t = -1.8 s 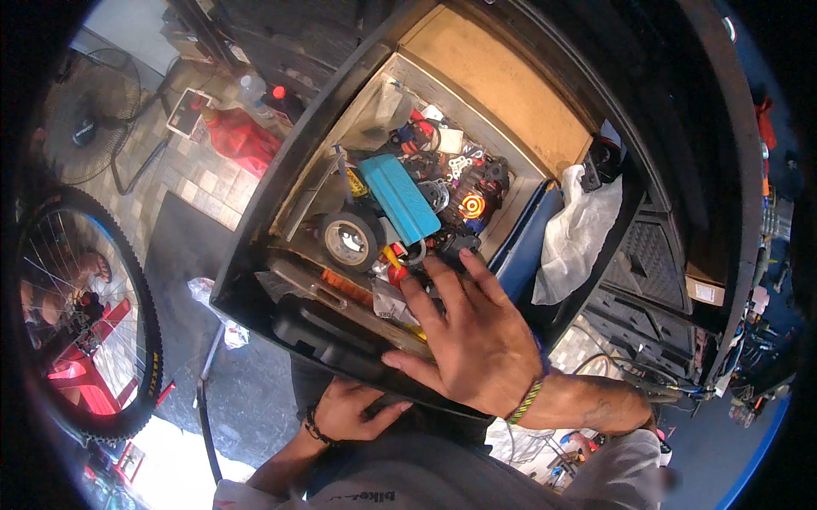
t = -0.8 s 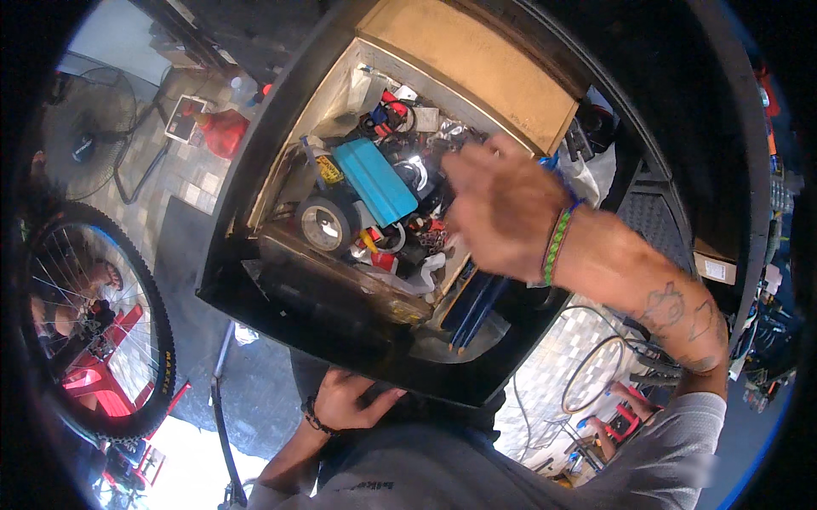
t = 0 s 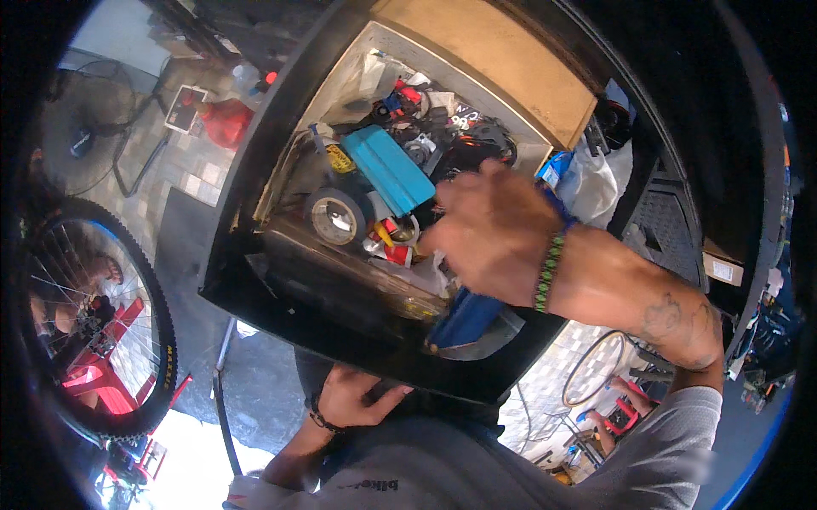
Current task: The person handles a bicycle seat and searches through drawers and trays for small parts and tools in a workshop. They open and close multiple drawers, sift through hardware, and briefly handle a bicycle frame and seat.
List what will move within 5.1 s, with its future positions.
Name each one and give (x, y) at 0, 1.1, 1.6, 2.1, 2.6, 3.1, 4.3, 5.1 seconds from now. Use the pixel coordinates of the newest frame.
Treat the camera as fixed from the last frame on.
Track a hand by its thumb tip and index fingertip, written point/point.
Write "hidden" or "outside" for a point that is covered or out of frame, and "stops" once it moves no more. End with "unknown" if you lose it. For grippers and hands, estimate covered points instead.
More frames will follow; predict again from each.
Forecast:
black chain guide with bash guard: (379, 390) (378, 393) (380, 392) (382, 391) (444, 408) (469, 378) (458, 346) (500, 373)
teal plastic case: (388, 170) (378, 102) (386, 118) (386, 118) (386, 118) (386, 118) hidden hidden
left hand: (405, 389)/(407, 366) (405, 391)/(407, 367) (407, 390)/(409, 367) (408, 391)/(407, 367) (422, 413)/(419, 395) (392, 362)/(390, 350) (454, 357)/(452, 346) (477, 372)/(466, 382)
right hand: (464, 237)/(441, 226) (442, 181)/(400, 150) (438, 201)/(392, 162) (542, 192)/(507, 166) (465, 424)/(486, 399) (486, 375)/(486, 365) (479, 351)/(475, 333) (507, 375)/(503, 354)

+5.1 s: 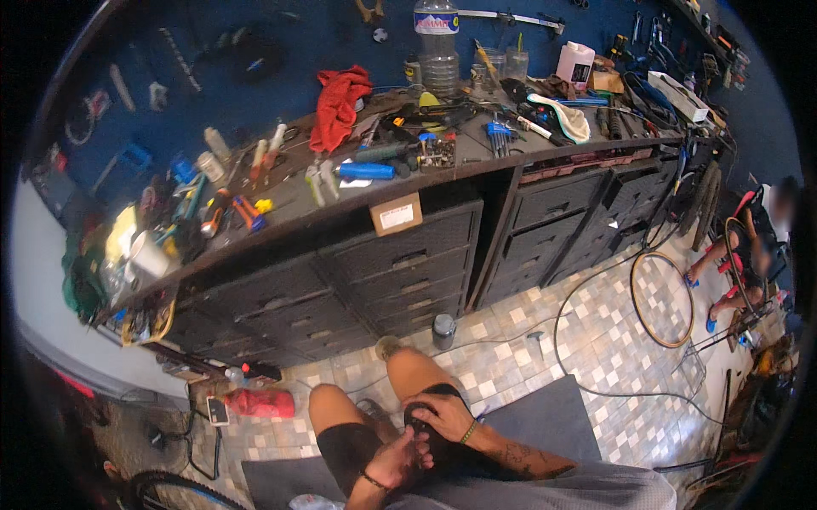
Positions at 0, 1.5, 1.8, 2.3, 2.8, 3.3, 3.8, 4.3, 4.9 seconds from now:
black chain guide with bash guard: (416, 414) (489, 199) (527, 188) (519, 366) (625, 392) hidden hidden hidden hidden
left hand: (408, 426)/(424, 439) (477, 209)/(506, 232) (533, 193)/(550, 203) (540, 378)/(538, 370) (635, 377)/(635, 386) (608, 367)/(611, 369) (621, 362)/(623, 364) stops
right hand: (415, 412)/(409, 403) (534, 216)/(503, 174) (572, 191)/(528, 172) (466, 160)/(443, 152) (444, 149)/(428, 148) (447, 157)/(429, 157) (452, 157)/(440, 156) (451, 165)/(433, 165) (446, 133)/(433, 133)

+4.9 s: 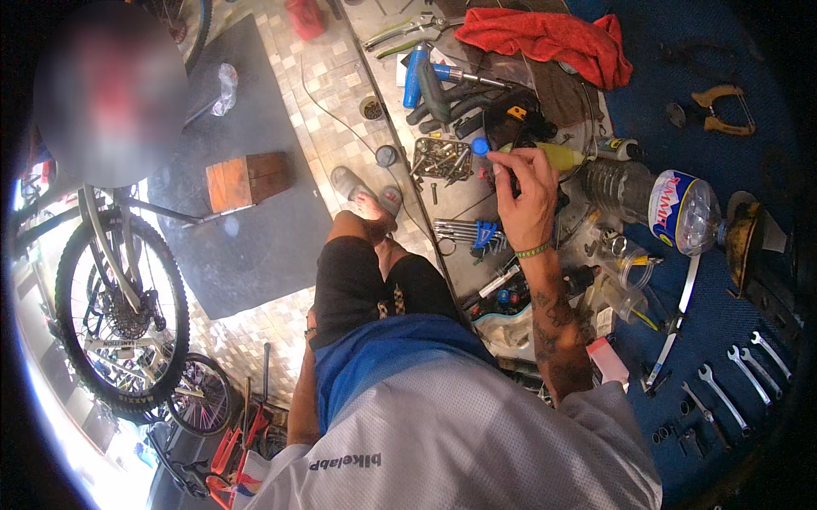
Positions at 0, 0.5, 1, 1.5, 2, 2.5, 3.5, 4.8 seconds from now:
black chain guide with bash guard: hidden hidden hidden hidden (156, 158) (203, 196) (299, 264) hidden
dark blue and black cloth bag: hidden hidden hidden hidden hidden (541, 442) (541, 442) (549, 423)
left hand: (328, 311)/(329, 311) (326, 306)/(327, 305) (326, 298)/(328, 297) (311, 289)/(312, 287) (146, 170)/(153, 173) (253, 201)/(249, 208) (311, 262)/(302, 266) (353, 354)/(342, 343)
right hand: (498, 173)/(497, 157) (459, 201)/(459, 170) (480, 148)/(474, 127) (483, 137)/(479, 114) (415, 290)/(415, 270) (374, 304)/(389, 290) (385, 378)/(400, 372) (539, 418)/(557, 424)

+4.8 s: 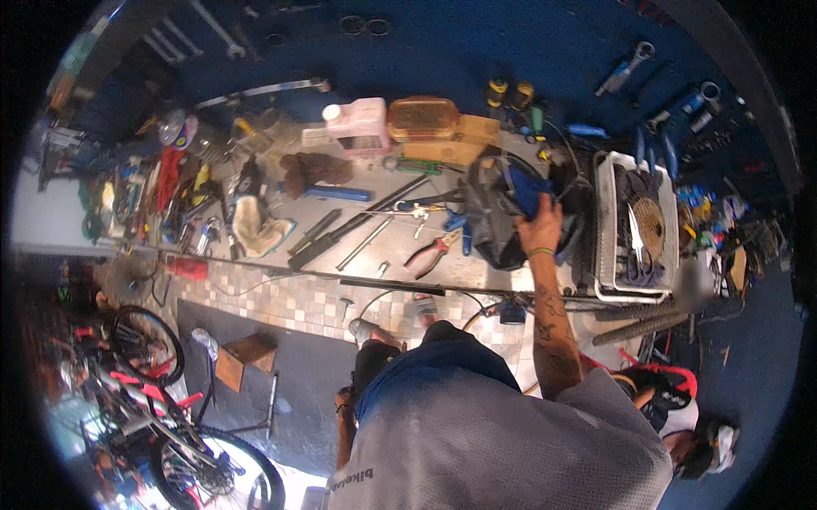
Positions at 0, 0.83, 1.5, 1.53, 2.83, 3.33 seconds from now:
left hand: (358, 381)/(353, 384) (358, 351)/(357, 348) (309, 357)/(313, 354) (308, 357)/(313, 354) (355, 360)/(374, 347) (357, 363)/(374, 349)
right hand: (519, 218)/(542, 192) (388, 312)/(380, 288) (421, 300)/(417, 287) (420, 300)/(416, 287) (408, 302)/(400, 287) (416, 295)/(405, 282)

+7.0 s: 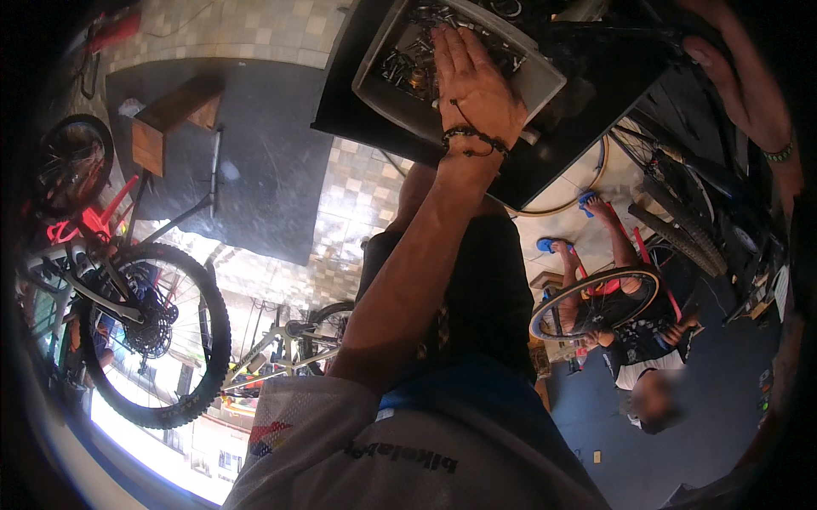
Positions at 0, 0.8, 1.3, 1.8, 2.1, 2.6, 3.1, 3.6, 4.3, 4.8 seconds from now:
black chain guide with bash guard: hidden hidden (626, 47) (615, 36) (618, 36) (617, 30) (622, 36) (614, 30) stops
left hand: (511, 83)/(459, 29) (522, 112)/(494, 50) (480, 104)/(474, 54) (498, 191)/(494, 148) (499, 184)/(495, 148) (476, 159)/(477, 135) (440, 99)/(453, 64) (379, 181)/(395, 173) (402, 194)/(417, 186) (408, 195)/(421, 186)

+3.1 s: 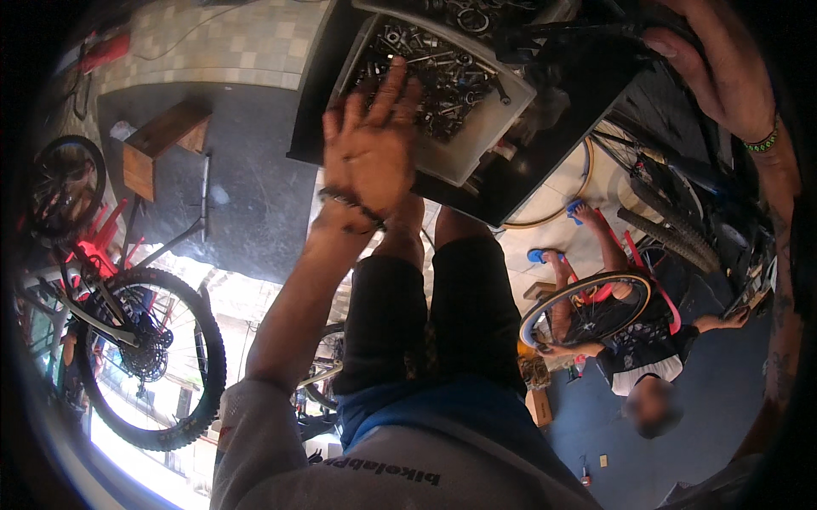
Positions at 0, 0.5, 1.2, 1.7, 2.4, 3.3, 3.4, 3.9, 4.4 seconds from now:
black chain guide with bash guard: (574, 33) (565, 29) (568, 30) (568, 27) (567, 28) (515, 418) (516, 446) outside outside
left hand: (406, 124)/(415, 87) (355, 212)/(370, 203) (381, 222)/(395, 212) (387, 222)/(399, 211) (389, 219)/(401, 209) (401, 437)/(387, 393) (409, 464)/(397, 420) outside/(363, 489) outside/(339, 508)
right hand: (642, 66)/(657, 16) (625, 48)/outside (630, 52)/(642, 0) (626, 43)/outside (627, 36)/outside (566, 410)/(553, 318) (553, 479)/(551, 371) outside/(490, 478) outside

